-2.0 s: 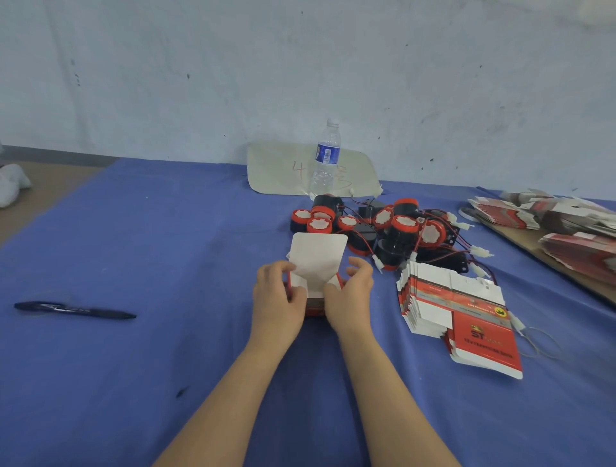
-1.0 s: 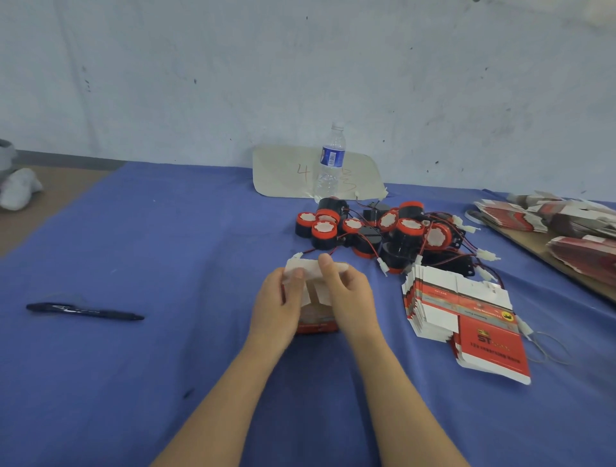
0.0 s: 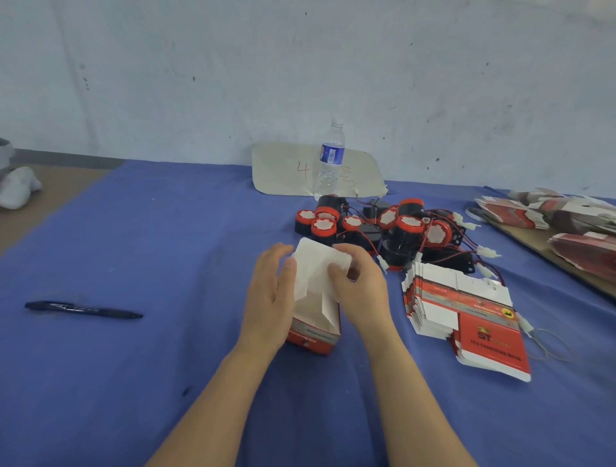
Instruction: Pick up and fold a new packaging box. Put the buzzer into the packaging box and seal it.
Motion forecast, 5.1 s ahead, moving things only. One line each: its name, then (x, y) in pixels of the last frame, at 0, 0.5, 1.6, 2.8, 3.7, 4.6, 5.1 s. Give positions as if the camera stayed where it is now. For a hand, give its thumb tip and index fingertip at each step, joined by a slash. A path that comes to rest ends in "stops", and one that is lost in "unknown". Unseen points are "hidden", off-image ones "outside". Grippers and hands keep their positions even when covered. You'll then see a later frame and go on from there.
red and white packaging box: (316, 310) (297, 313) (312, 312) (272, 259) (278, 283) (280, 289) (292, 288)
red and black wired buzzer: (323, 231) (323, 231) (323, 231) (293, 219) (292, 253) (277, 287) (286, 288)
left hand: (291, 253)/(296, 243) (283, 251)/(291, 271) (324, 291)/(317, 269) (258, 234)/(277, 248) (264, 255)/(279, 265) (271, 282)/(269, 257) (288, 282)/(275, 265)
right hand: (334, 264)/(332, 244) (319, 273)/(310, 270) (332, 266)/(340, 246) (280, 237)/(279, 202) (287, 262)/(283, 233) (275, 284)/(282, 276) (336, 267)/(331, 263)

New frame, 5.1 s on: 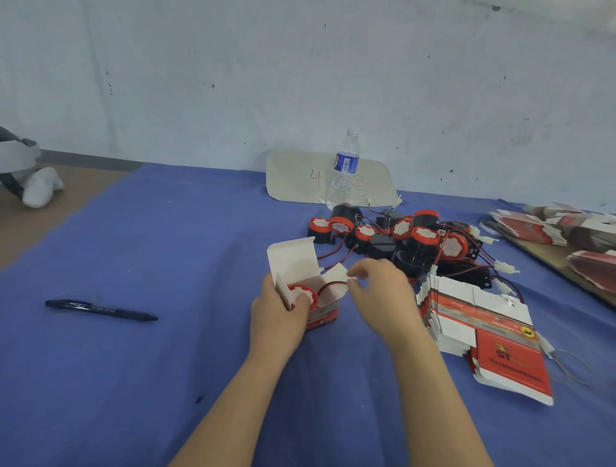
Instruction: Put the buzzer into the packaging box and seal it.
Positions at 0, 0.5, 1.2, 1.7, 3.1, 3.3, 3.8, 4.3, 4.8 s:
left hand: (302, 290)/(290, 273) (305, 289)/(293, 274) (303, 288)/(294, 278) (303, 288)/(292, 272) (306, 290)/(296, 275) (306, 291)/(298, 278) (304, 294)/(293, 276) (287, 285)/(286, 270) (281, 281)/(286, 274)
right hand: (352, 277)/(346, 273) (319, 282)/(311, 281) (336, 272)/(340, 260) (339, 258)/(328, 248) (327, 280)/(316, 282) (331, 300)/(315, 302) (324, 312)/(325, 301) (343, 271)/(335, 266) (320, 283)/(333, 266)

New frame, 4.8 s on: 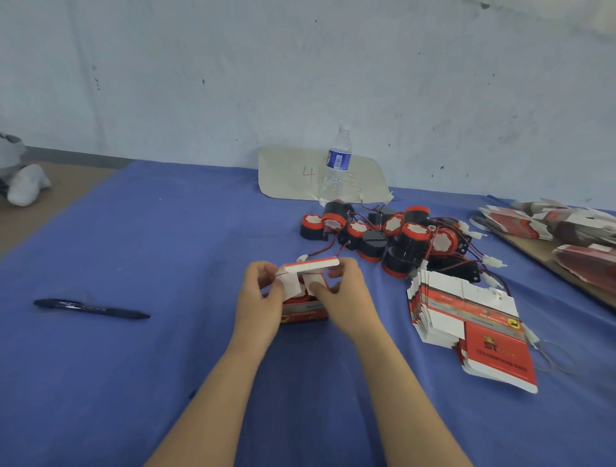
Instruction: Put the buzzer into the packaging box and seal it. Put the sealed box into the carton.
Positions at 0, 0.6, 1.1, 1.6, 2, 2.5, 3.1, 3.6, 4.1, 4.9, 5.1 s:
red and white packaging box: (306, 296) (311, 297) (313, 295) (315, 294) (319, 294) (320, 293) (318, 300) (316, 296) (353, 261) hidden hidden
left hand: (274, 278)/(279, 270) (313, 288)/(310, 281) (307, 285)/(305, 271) (304, 284)/(305, 272) (311, 290)/(302, 268) (317, 296)/(304, 263) (305, 295)/(315, 273) (303, 286)/(282, 260) (339, 254)/(321, 228) outside (585, 304)/(570, 283)
right hand: (312, 279)/(325, 262) (320, 292)/(313, 273) (322, 276)/(318, 269) (319, 278)/(318, 268) (328, 271)/(326, 270) (334, 268)/(330, 269) (322, 285)/(316, 275) (332, 285)/(340, 260) (374, 260)/(373, 237) unknown

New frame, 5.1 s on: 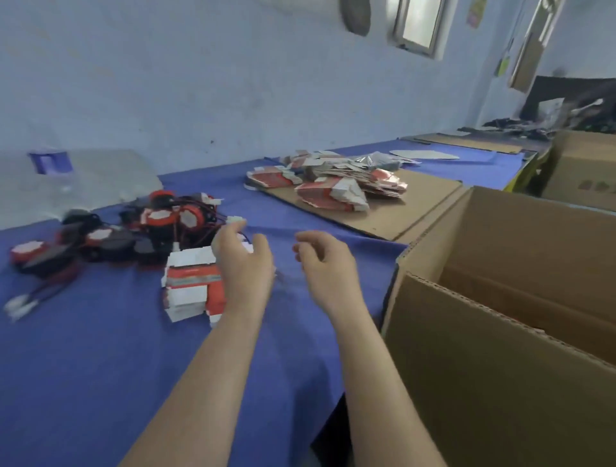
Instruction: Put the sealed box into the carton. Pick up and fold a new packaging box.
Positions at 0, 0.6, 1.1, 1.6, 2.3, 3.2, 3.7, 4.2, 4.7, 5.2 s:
red and white packaging box: (212, 278) (209, 266) (1, 270) outside outside outside outside outside outside outside
left hand: (255, 236)/(249, 222) (185, 270)/(174, 258) outside outside outside outside outside outside outside outside
right hand: (305, 244)/(291, 237) (239, 285)/(248, 246) (39, 256)/(49, 229) outside outside outside outside outside (26, 330)/outside (10, 326)/outside

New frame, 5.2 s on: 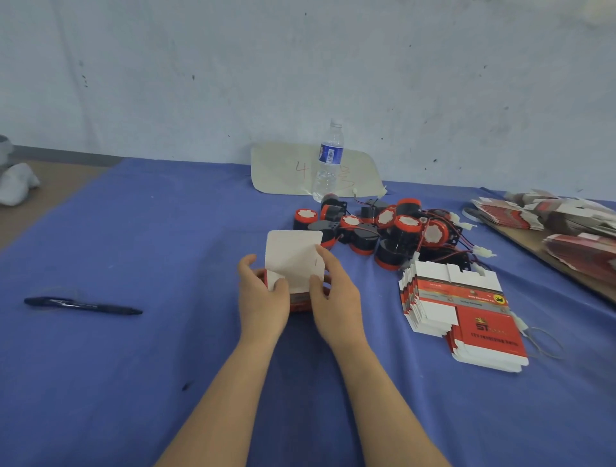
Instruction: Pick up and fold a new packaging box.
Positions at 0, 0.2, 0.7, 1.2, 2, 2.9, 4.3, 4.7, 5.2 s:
red and white packaging box: (295, 283) (298, 284) (298, 292) (296, 300) (298, 300) (322, 308) (317, 304) (316, 307) (318, 301)
left hand: (276, 277)/(257, 253) (277, 279)/(272, 253) (271, 277)/(281, 265) (266, 280)/(289, 275) (280, 275)/(278, 262) (306, 276)/(303, 255) (296, 257)/(304, 248) (294, 260)/(302, 248) (295, 252)/(306, 254)
right hand: (315, 274)/(315, 246) (323, 282)/(319, 245) (306, 264)/(302, 272) (309, 280)/(308, 269) (316, 282)/(296, 277) (345, 263)/(349, 248) (332, 257)/(325, 253) (330, 261)/(327, 240) (327, 264)/(319, 257)

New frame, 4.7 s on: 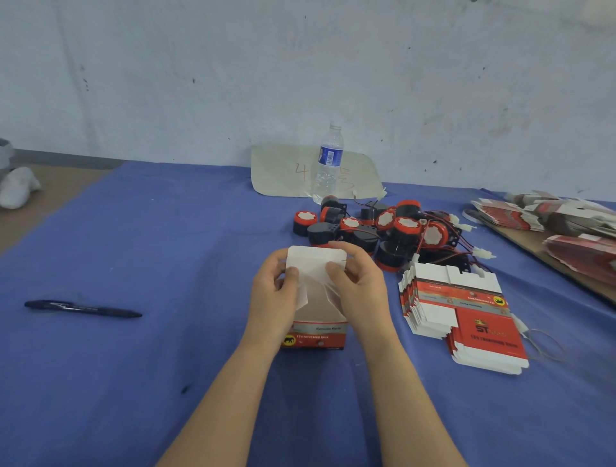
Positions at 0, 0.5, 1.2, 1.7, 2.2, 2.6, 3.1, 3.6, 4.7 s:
red and white packaging box: (316, 309) (317, 304) (305, 268) (303, 270) (284, 269) (273, 262) (323, 282) (304, 260) (309, 288)
left hand: (293, 262)/(301, 250) (294, 254)/(305, 256) (291, 245)/(305, 247) (293, 248)/(299, 244) (268, 241)/(285, 246) (278, 247)/(276, 263) (310, 259)/(325, 258) (292, 247)/(297, 241) (269, 265)/(270, 246)
right hand: (329, 263)/(326, 242) (326, 267)/(318, 259) (340, 250)/(336, 245) (318, 260)/(325, 255) (301, 269)/(285, 258) (290, 260)/(284, 238) (355, 259)/(364, 255) (354, 251)/(342, 262) (340, 273)/(333, 293)

